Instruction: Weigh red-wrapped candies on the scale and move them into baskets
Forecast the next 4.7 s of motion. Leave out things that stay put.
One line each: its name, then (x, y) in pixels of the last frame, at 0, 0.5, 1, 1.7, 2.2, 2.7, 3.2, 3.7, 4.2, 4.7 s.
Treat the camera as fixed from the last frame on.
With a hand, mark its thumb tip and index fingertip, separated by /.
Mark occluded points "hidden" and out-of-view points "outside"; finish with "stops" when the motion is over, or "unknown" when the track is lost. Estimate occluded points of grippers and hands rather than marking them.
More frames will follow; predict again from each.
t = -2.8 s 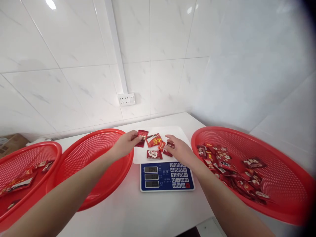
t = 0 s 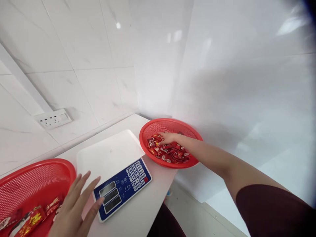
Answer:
maroon candy with white label: hidden hidden (160, 128) (103, 153) (112, 147) (117, 154) stops
flat red sachet with gold print: hidden hidden hidden (119, 166) (99, 162) (106, 153) (103, 156) stops
red sachet with white label: hidden hidden hidden hidden hidden (90, 167) (103, 165) (106, 163) stops
red sachet with round logo: hidden hidden hidden (99, 172) (81, 177) (80, 180) (87, 182) (97, 192) (116, 167) (115, 163)
small red candy with yellow lettering: hidden hidden hidden hidden hidden (78, 178) (84, 183) (97, 191) (80, 188) (103, 236)
right hand: (158, 144)/(157, 135) (156, 143)/(157, 140) (157, 132)/(156, 130) (100, 163)/(103, 158) (107, 151)/(109, 146) (109, 153)/(106, 151) (105, 163)/(103, 163) (107, 184)/(109, 181) (123, 162)/(121, 158) (137, 193)/(133, 194)

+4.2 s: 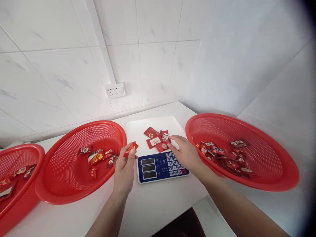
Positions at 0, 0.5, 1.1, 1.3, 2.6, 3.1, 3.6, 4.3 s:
small red candy with yellow lettering: (131, 149) (145, 193) (167, 202) (162, 180) (143, 140) stops
left hand: (134, 148)/(134, 143) (149, 192)/(148, 189) (165, 196)/(162, 206) (158, 174)/(156, 183) (169, 170)/(164, 149) (151, 177)/(149, 161) (152, 182)/(148, 165) (140, 189)/(136, 169)
right hand: (169, 144)/(166, 139) (181, 179)/(175, 177) (169, 194)/(172, 207) (173, 185)/(173, 195) (202, 148)/(199, 146) unknown

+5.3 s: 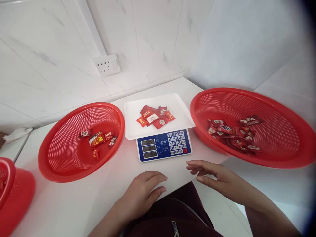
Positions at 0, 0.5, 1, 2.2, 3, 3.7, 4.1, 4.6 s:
red plastic basket: (81, 142) (81, 142) (74, 135) (70, 138) (70, 139) (71, 136) stops
left hand: (163, 188)/(168, 180) (129, 149)/(126, 134) (108, 148)/(103, 132) (166, 121)/(164, 112) (108, 146)/(104, 135) (97, 146)/(97, 140) stops
right hand: (194, 174)/(185, 165) (191, 171)/(181, 163) (194, 169)/(183, 160) (198, 181)/(186, 167) (187, 183)/(175, 169) (188, 187)/(177, 171) (188, 187)/(176, 170) (174, 148)/(167, 140)

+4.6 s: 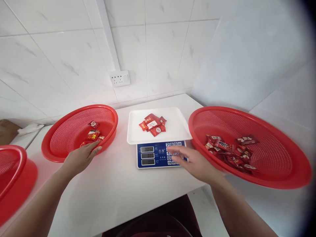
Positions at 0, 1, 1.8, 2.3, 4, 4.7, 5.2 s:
small red candy with yellow lettering: hidden (164, 125) (177, 135) (181, 144) hidden hidden hidden
left hand: (99, 146)/(100, 141) (138, 149)/(140, 140) (141, 129)/(143, 124) (163, 131)/(161, 119) (66, 161)/(82, 150) unknown
right hand: (171, 155)/(165, 147) (163, 128)/(161, 126) (169, 131)/(173, 131) (171, 140)/(172, 141) (203, 150)/(202, 138) stops

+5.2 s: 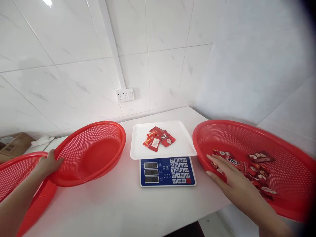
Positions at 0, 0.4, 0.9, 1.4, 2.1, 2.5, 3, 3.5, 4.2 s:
maroon candy with white label: (164, 136) (164, 136) (164, 136) (164, 136) (168, 133) (122, 118) (118, 133) (114, 147) (114, 147)
left hand: (62, 148)/(56, 150) (149, 141)/(143, 131) (150, 138)/(151, 131) (153, 137)/(149, 126) (169, 135)/(168, 130) (127, 121)/(125, 119) unknown
right hand: (208, 169)/(207, 157) (207, 169)/(206, 157) (207, 169)/(206, 157) (205, 169)/(203, 157) (205, 170)/(203, 158) (207, 169)/(204, 157) (239, 178)/(227, 155) (230, 151)/(229, 147) unknown

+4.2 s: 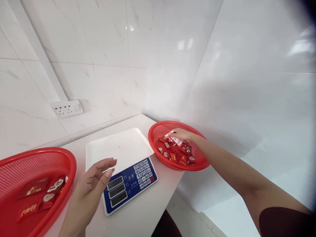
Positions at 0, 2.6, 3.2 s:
small red and orange candy: hidden (181, 143) (129, 139)

